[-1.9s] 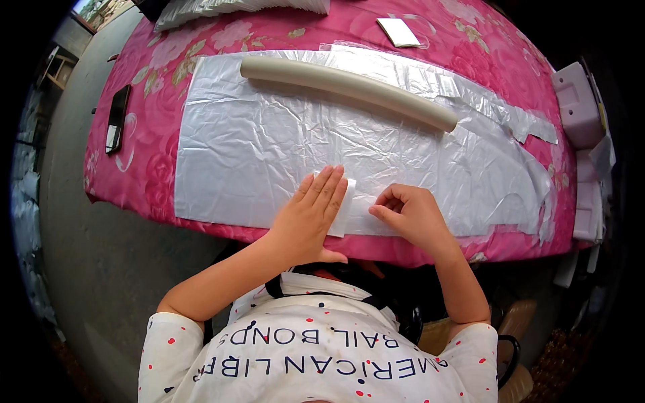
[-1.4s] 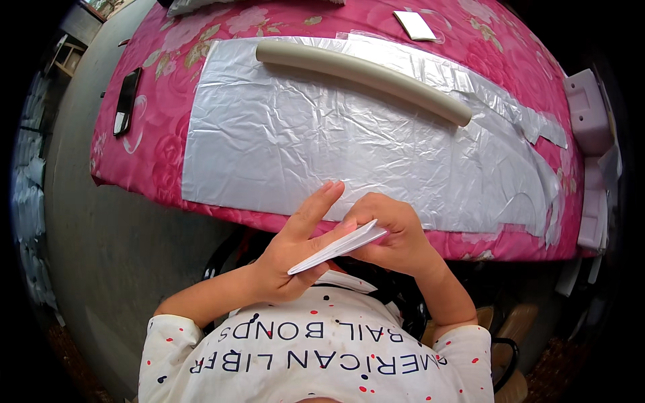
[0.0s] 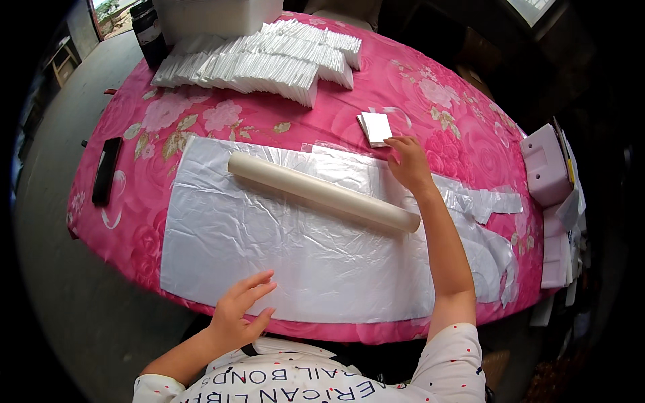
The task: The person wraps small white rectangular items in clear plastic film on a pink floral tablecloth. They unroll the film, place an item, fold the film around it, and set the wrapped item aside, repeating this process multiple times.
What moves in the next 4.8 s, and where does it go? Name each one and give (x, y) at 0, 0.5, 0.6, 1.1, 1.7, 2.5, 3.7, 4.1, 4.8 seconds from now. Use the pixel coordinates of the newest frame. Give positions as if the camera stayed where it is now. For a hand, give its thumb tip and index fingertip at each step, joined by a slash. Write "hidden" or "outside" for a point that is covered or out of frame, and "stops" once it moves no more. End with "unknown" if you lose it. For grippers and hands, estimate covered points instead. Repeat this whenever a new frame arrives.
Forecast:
cream plastic pipe: (324, 193) (335, 251) (350, 258) (371, 270) (371, 272) (371, 272) (386, 274) stops
translucent white plastic bag: (338, 242) (338, 242) (338, 242) (357, 244) (365, 249) (364, 245) (339, 244) (339, 244) (338, 230)
left hand: (272, 311)/(276, 286) (346, 303)/(351, 258) (360, 313)/(367, 269) (378, 324)/(387, 287) (390, 302)/(389, 287) (386, 302)/(385, 289) (329, 277)/(345, 250) (359, 285)/(365, 250) (362, 284)/(364, 249)
right hand: (386, 157)/(384, 145) (362, 308)/(363, 279) (382, 297)/(386, 269) (487, 266)/(489, 261) (384, 334)/(389, 319) (500, 274)/(502, 268) (362, 347)/(366, 342) (370, 339)/(375, 340) (454, 166)/(444, 159)

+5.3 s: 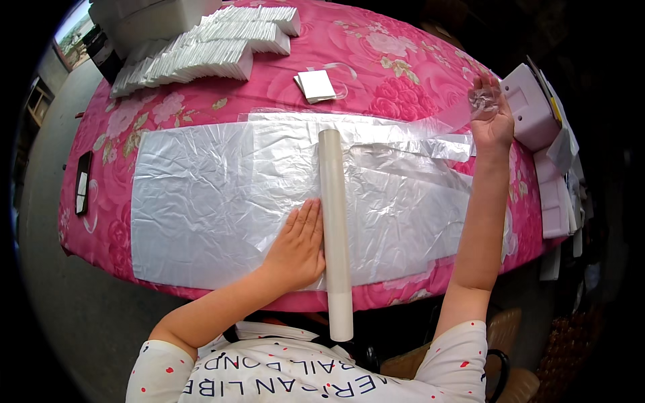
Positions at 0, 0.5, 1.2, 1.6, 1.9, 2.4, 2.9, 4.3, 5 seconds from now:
cream plastic pipe: (336, 232) (336, 232) (330, 235) (215, 237) (166, 237) (131, 240) (140, 205) (180, 212) (216, 254)
translucent white plastic bag: (297, 196) (250, 199) (260, 209) (221, 205) (174, 211) (137, 214) (147, 176) (184, 187) (228, 224)
left hand: (322, 248)/(319, 210) (329, 241)/(327, 208) (317, 248)/(317, 204) (142, 267)/(139, 232) (131, 311)/(136, 283) (168, 315)/(159, 290) (169, 343)/(184, 301) (195, 323)/(209, 296) (201, 306)/(210, 307)
right hand: (497, 93)/(487, 77) (154, 218)/(152, 199) (347, 253)/(339, 215) (191, 296)/(175, 269) (177, 243)/(167, 222) (120, 221)/(132, 190) (144, 261)/(142, 233) (178, 277)/(181, 247) (268, 209)/(277, 191)

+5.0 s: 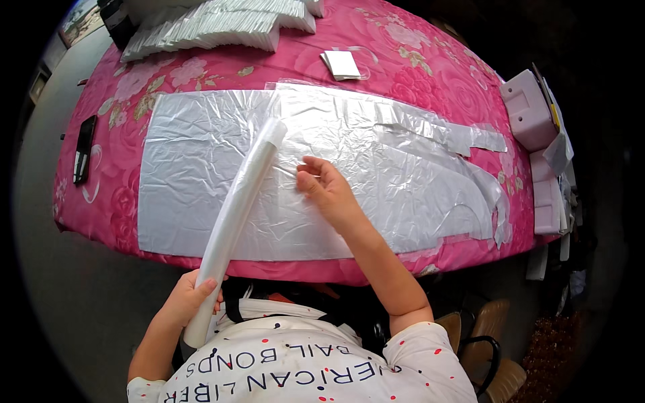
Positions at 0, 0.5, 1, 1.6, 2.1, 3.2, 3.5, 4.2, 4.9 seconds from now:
cream plastic pipe: (232, 224) (237, 237) (233, 264) (267, 212) (271, 196) (287, 179) (296, 104) stops
translucent white plastic bag: (245, 193) (244, 208) (310, 164) (291, 169) (290, 153) (286, 196) (282, 186) (281, 204) (282, 174)
left hand: (216, 279)/(222, 280) (221, 298)/(220, 291) (206, 314)/(211, 303) (240, 228)/(246, 191) (283, 286)/(284, 230) (285, 281)/(304, 258) (271, 277)/(290, 256) (273, 262)/(283, 211) (290, 228)/(285, 183)
right hand: (296, 176)/(301, 161) (287, 144)/(288, 149) (364, 106)/(364, 112) (329, 100)/(329, 105) (339, 84)/(340, 81) (331, 190)/(319, 163) (329, 119)/(321, 95) (304, 227)/(293, 214) (302, 197)/(305, 161)

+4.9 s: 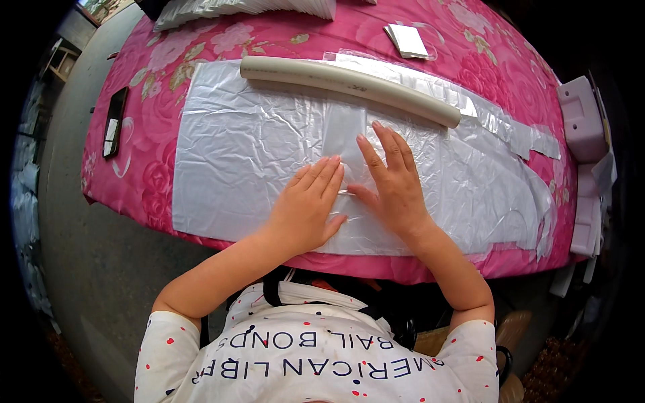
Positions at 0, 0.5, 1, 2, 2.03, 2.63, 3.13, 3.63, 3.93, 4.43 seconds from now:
cream plastic pipe: (353, 83) (353, 83) (353, 83) (353, 83) (353, 83) (353, 83) (353, 83) (366, 162) (407, 181) (423, 200)
translucent white plastic bag: (341, 161) (346, 173) (338, 174) (337, 170) (336, 170) (281, 275) (428, 41) (433, 46) stops
translucent white plastic bag: (371, 161) (371, 161) (371, 161) (371, 161) (371, 161) (371, 161) (371, 161) (371, 161) (371, 161) (386, 170)
left hand: (339, 215)/(339, 167) (321, 212)/(341, 196) (323, 194)/(310, 158) (331, 232)/(316, 172) (319, 241)/(312, 197) (269, 273)/(269, 267) (284, 266)/(285, 238) (365, 234)/(373, 185) (402, 259)/(416, 217) (407, 280)/(428, 242)
right hand: (356, 184)/(364, 144) (365, 193)/(349, 179) (355, 183)/(355, 189) (350, 176)/(356, 145) (340, 175)/(345, 142) (280, 264)/(282, 254) (422, 51)/(433, 48) (385, 231)/(385, 194) (475, 199)/(484, 175) (521, 213)/(526, 213)

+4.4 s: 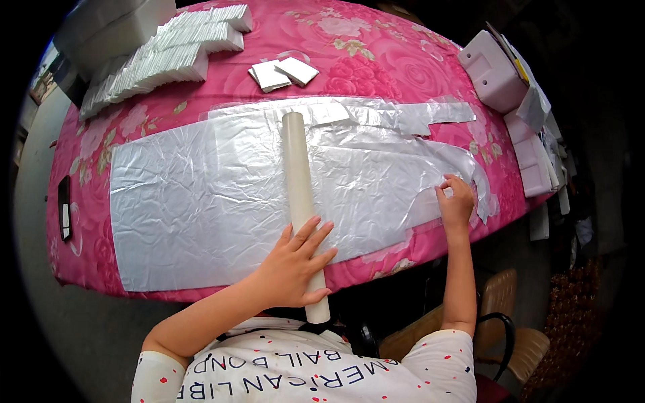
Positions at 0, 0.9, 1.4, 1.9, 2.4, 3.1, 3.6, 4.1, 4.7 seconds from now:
translucent white plastic bag: (302, 196) (285, 205) (261, 213) (224, 205) (229, 201) (249, 190) (255, 190) (231, 187) (203, 200)
left hand: (326, 291)/(334, 251) (288, 235)/(293, 233) (252, 234)/(256, 230) (117, 227)/(117, 217) (288, 228)/(286, 192) (291, 230)/(283, 193) (290, 232)/(282, 195) (291, 232)/(282, 194) (286, 221)/(279, 189)
right hand: (440, 188)/(445, 185) (364, 225)/(367, 201) (378, 246)/(383, 239) (308, 301)/(320, 293) (313, 301)/(327, 295) (290, 139)/(289, 144) (434, 94)/(426, 89) (265, 12)/(238, 6) (165, 254)/(151, 225)

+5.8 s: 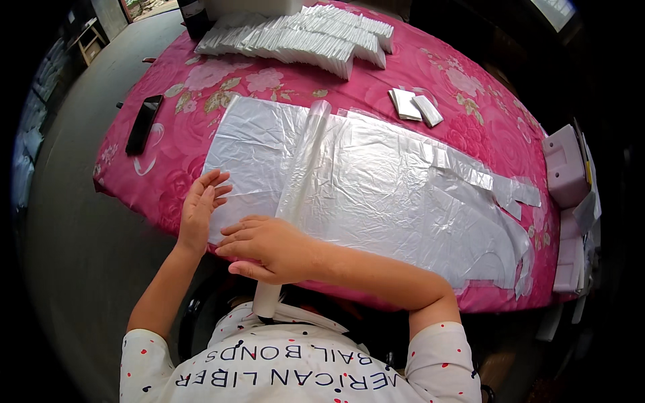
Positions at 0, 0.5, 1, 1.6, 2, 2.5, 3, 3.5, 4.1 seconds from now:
cream plastic pipe: (292, 207) (215, 180) (251, 184) (305, 200) (308, 199) (315, 198) (289, 248) (273, 273) (328, 240)
translucent white plastic bag: (297, 176) (223, 160) (263, 156) (321, 176) (322, 174) (333, 173) (318, 218) (349, 209) (355, 209)
left hand: (212, 187)/(222, 173) (218, 265)/(184, 226) (233, 284)/(259, 256) (248, 304)/(277, 295) (263, 298)/(286, 287) (262, 244)/(287, 251) (257, 287)/(269, 300) (235, 305)/(252, 314) (299, 250)/(308, 222)
right hand: (236, 265)/(223, 246) (199, 193)/(200, 158) (240, 139)/(245, 130) (325, 158)/(312, 145) (312, 176)/(307, 159) (292, 206)/(300, 189) (385, 154)/(379, 154) (410, 151)/(408, 156) (398, 145)/(398, 151)

